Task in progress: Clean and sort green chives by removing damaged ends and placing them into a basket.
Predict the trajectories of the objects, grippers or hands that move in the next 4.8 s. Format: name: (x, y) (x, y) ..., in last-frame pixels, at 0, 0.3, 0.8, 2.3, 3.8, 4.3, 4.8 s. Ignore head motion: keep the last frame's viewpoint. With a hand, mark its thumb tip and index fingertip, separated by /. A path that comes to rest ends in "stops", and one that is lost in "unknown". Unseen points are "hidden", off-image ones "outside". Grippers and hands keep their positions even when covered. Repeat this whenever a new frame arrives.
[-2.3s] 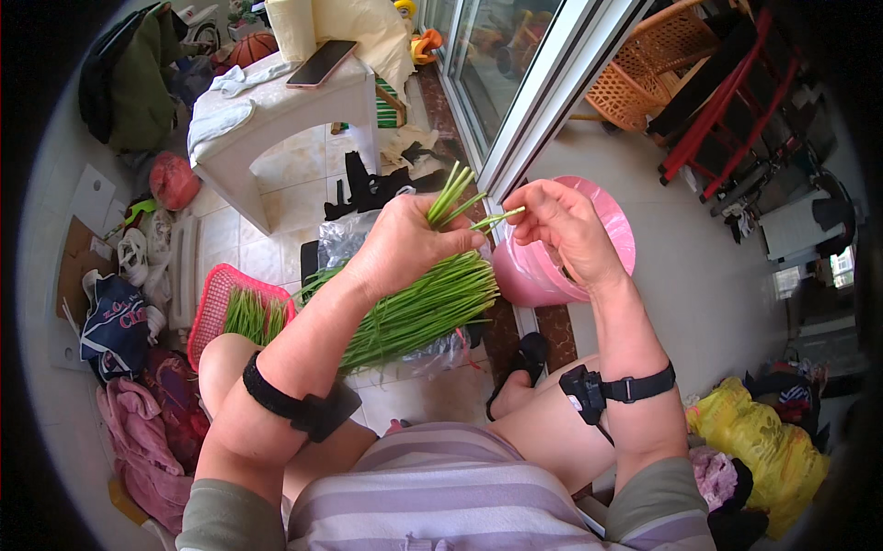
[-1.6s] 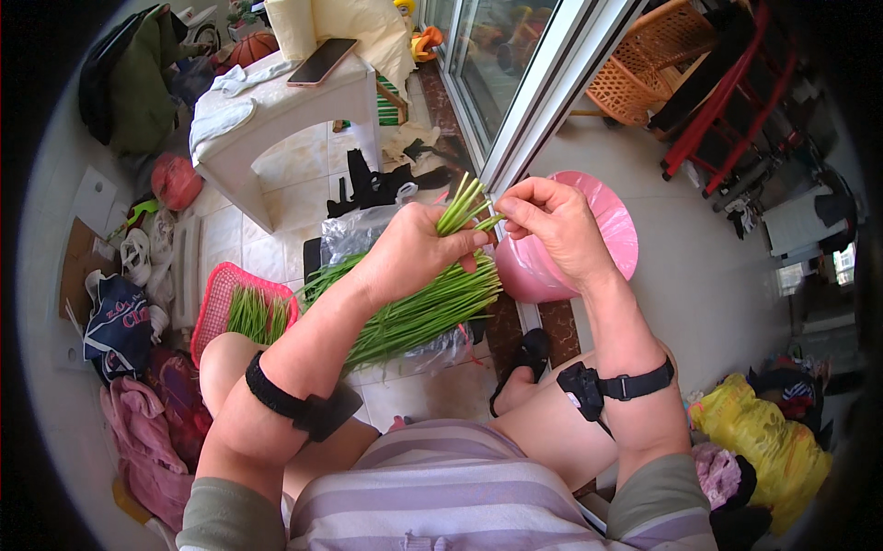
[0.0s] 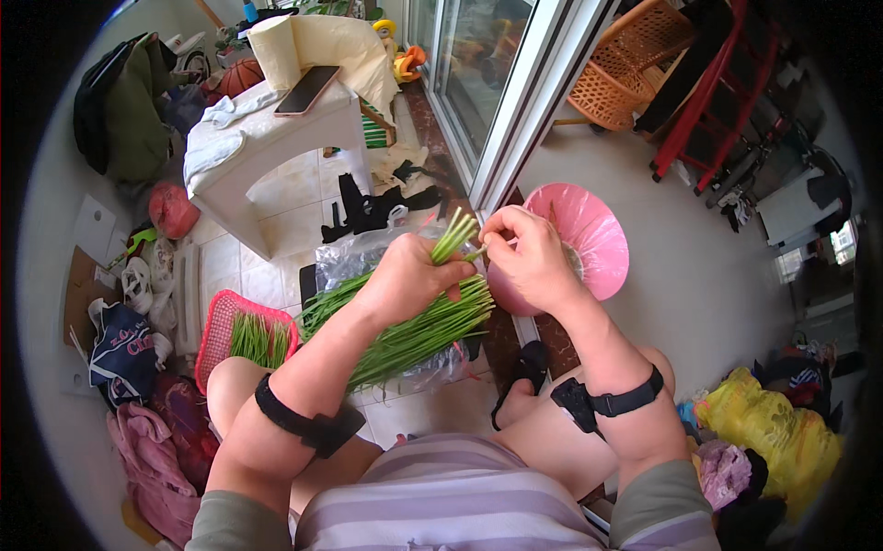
left hand: (464, 264)/(456, 277) (472, 264)/(468, 273) (474, 260)/(467, 273) (470, 246)/(469, 260) unknown
right hand: (486, 234)/(488, 232) (512, 229)/(513, 228) (601, 226)/(604, 219) (479, 243)/(483, 245) (489, 243)/(482, 241) (494, 240)/(486, 241) (484, 253)/(477, 249)

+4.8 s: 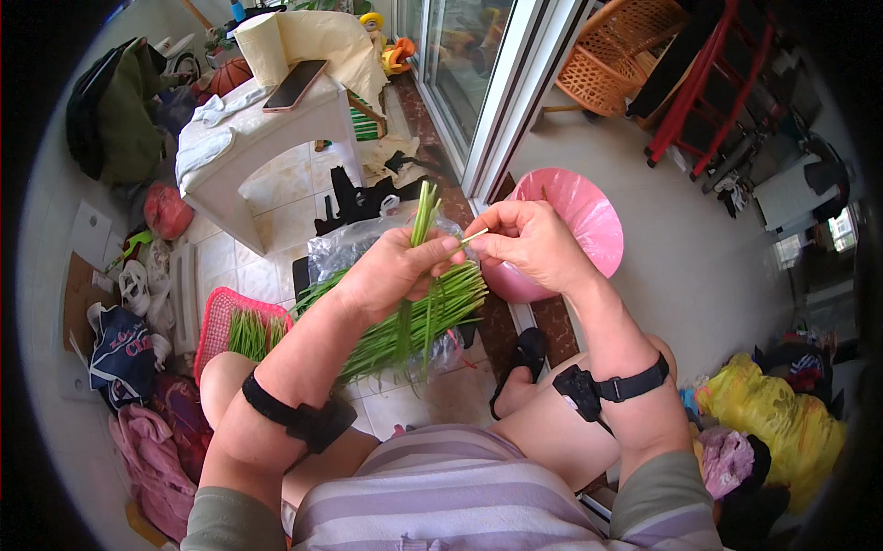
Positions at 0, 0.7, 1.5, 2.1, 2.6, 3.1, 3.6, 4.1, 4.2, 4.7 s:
bunch of green chives: (415, 251) (417, 249) (427, 249) (425, 250) (427, 248) (430, 253) (437, 257) (438, 254) (433, 258) (443, 260)
left hand: (457, 238)/(456, 257) (460, 238)/(459, 257) (470, 240)/(466, 259) (469, 241)/(468, 258) (469, 241)/(467, 257) (471, 254)/(454, 271) (475, 265)/(463, 274) (473, 262)/(461, 271) (472, 261)/(460, 270) (477, 267)/(464, 274)
right hand: (477, 238)/(471, 234) (496, 224)/(491, 222) (551, 206)/(547, 201) (490, 239)/(488, 236) (493, 223)/(487, 230) (575, 200)/(584, 170) (477, 251)/(479, 246) (527, 203)/(534, 205) (561, 191)/(573, 199) (480, 248)/(482, 246)

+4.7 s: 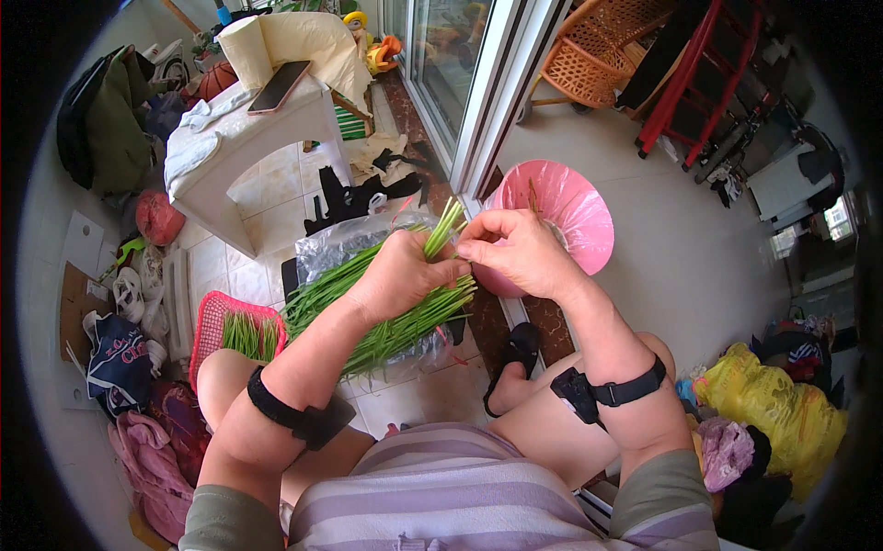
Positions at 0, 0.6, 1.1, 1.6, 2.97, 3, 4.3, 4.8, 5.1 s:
bunch of green chives: (428, 256) (421, 254) (422, 252) (422, 251) (403, 246) stops
left hand: (462, 262)/(450, 270) (457, 261)/(451, 268) (458, 257)/(451, 269) (464, 253)/(453, 270) (448, 239)/(451, 250) (445, 240)/(448, 250) (451, 243)/(450, 252) (453, 236)/(454, 247) (445, 236)/(446, 247)
right hand: (464, 244)/(466, 242) (461, 231)/(462, 236) (568, 176)/(580, 196) (478, 237)/(476, 238) (511, 184)/(507, 191) (509, 188)/(505, 193) (513, 187)/(510, 200) (474, 218)/(473, 221) (482, 206)/(478, 209)

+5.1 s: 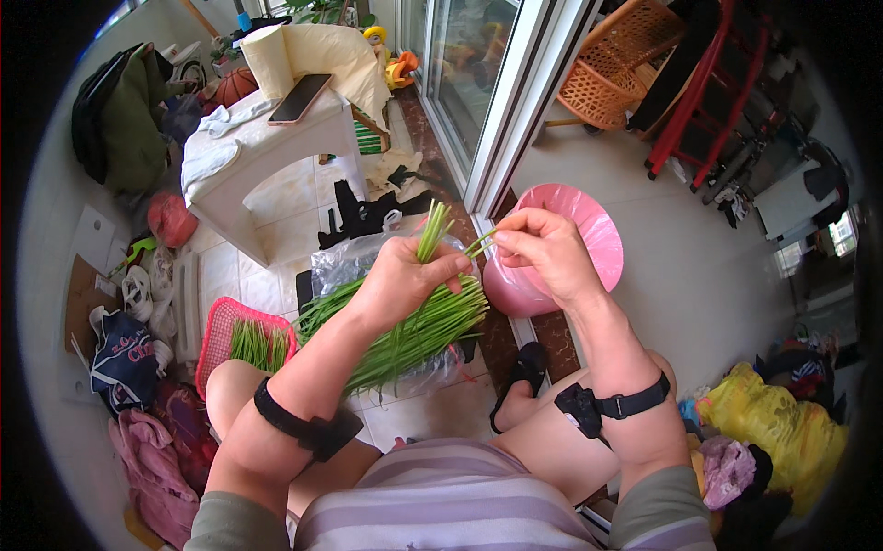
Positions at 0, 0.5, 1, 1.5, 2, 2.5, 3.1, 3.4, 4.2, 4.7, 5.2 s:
bunch of green chives: (422, 260) (420, 257) (410, 255) (421, 255) (327, 199) (295, 211) (321, 210) (331, 213) (363, 235) (366, 236) (393, 249)
single flat chive leaf: hidden hidden hidden hidden hidden hidden (460, 274) (445, 252) (452, 237) (443, 241) (453, 244)
left hand: (462, 256)/(462, 267) (464, 256)/(460, 266) (452, 236)/(455, 260) (466, 252)/(456, 267) (357, 168)/(362, 208) (320, 155)/(334, 188) (362, 183)/(371, 198) (369, 195)/(376, 205) (411, 235)/(409, 234) (419, 237)/(419, 233) (441, 252)/(436, 255)
right hand: (498, 229)/(494, 231) (541, 215)/(545, 187) (485, 238)/(484, 245) (470, 227)/(471, 245) (492, 306)/(487, 294) (494, 299)/(491, 295) (478, 270)/(478, 263) (468, 251)/(470, 250) (493, 242)/(495, 244) (485, 245)/(487, 244) (486, 219)/(485, 220)

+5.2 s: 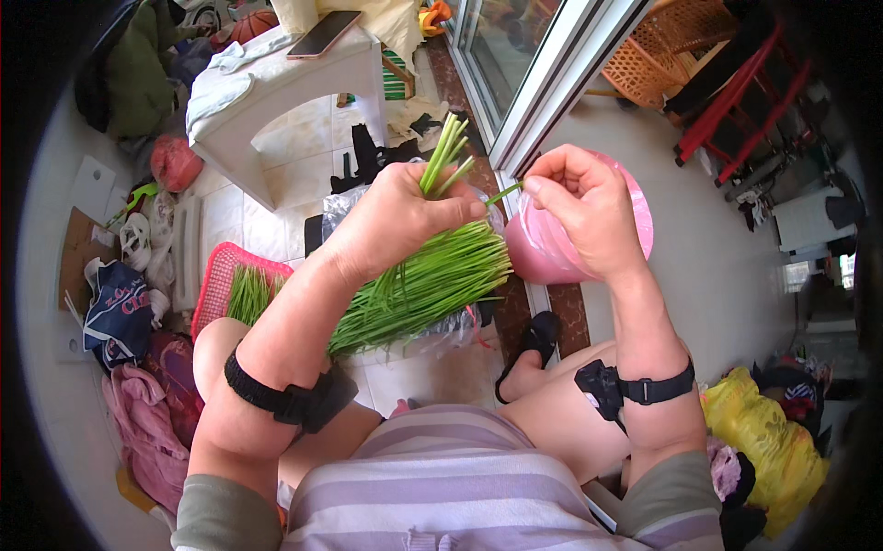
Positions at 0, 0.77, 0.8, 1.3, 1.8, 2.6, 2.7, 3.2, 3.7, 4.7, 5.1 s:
bunch of green chives: (424, 197) (410, 204) (410, 204) (409, 202) (407, 202) (431, 221) (426, 212) (422, 211) (416, 209) (332, 180) (308, 183)
single flat chive leaf: (494, 198) (473, 185) (472, 185) (472, 186) (469, 194) (487, 232) (481, 219) (486, 196) (524, 153) hidden hidden
left hand: (480, 205)/(472, 208) (463, 170)/(463, 182) (463, 170)/(463, 181) (457, 163)/(457, 169) (457, 167)/(454, 177) (491, 218)/(485, 220) (483, 205)/(476, 211) (479, 192)/(472, 202) (473, 182)/(470, 198) (358, 116)/(385, 128) (321, 114)/(356, 119)
right hand: (534, 175)/(532, 177) (491, 216)/(478, 220) (492, 216)/(478, 221) (495, 219)/(477, 227) (493, 223)/(477, 239) (519, 181)/(509, 180) (524, 179)/(515, 178) (526, 179)/(519, 178) (580, 151)/(575, 149) (609, 178)/(607, 171) (534, 241)/(529, 232)

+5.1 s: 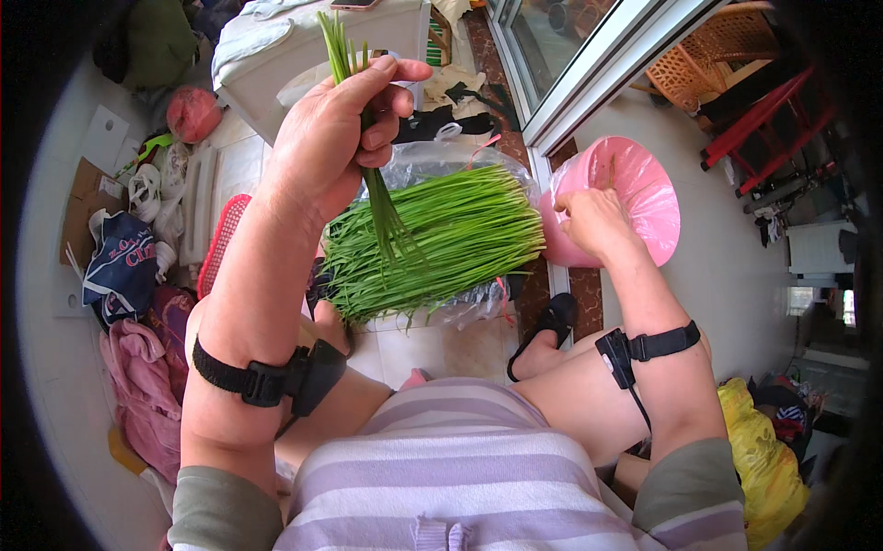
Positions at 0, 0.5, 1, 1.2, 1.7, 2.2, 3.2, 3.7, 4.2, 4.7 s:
bunch of green chives: (357, 127) (367, 118) (362, 119) (371, 118) (449, 152) (481, 169) (485, 179) (497, 180) (481, 177) (497, 190)
single chive stalk: hidden hidden hidden (481, 231) (494, 204) (500, 186) (505, 200) (514, 213) (505, 201) (513, 222)
left hand: (384, 55)/(419, 67) (399, 52)/(432, 68) (396, 54)/(427, 69) (413, 62)/(441, 79) (509, 158)/(508, 155) (535, 187)/(513, 177) (548, 174)/(537, 194) (556, 202)/(543, 198) (545, 186)/(538, 196) (550, 187)/(549, 206)
right hand: (568, 219)/(564, 210) (548, 249)/(546, 240) (539, 239)/(537, 237) (539, 222)/(537, 221) (557, 174)/(553, 170) (565, 162)/(559, 158) (644, 170)/(650, 148) (570, 164)/(565, 167) (662, 143)/(667, 156) (568, 154)/(561, 167)

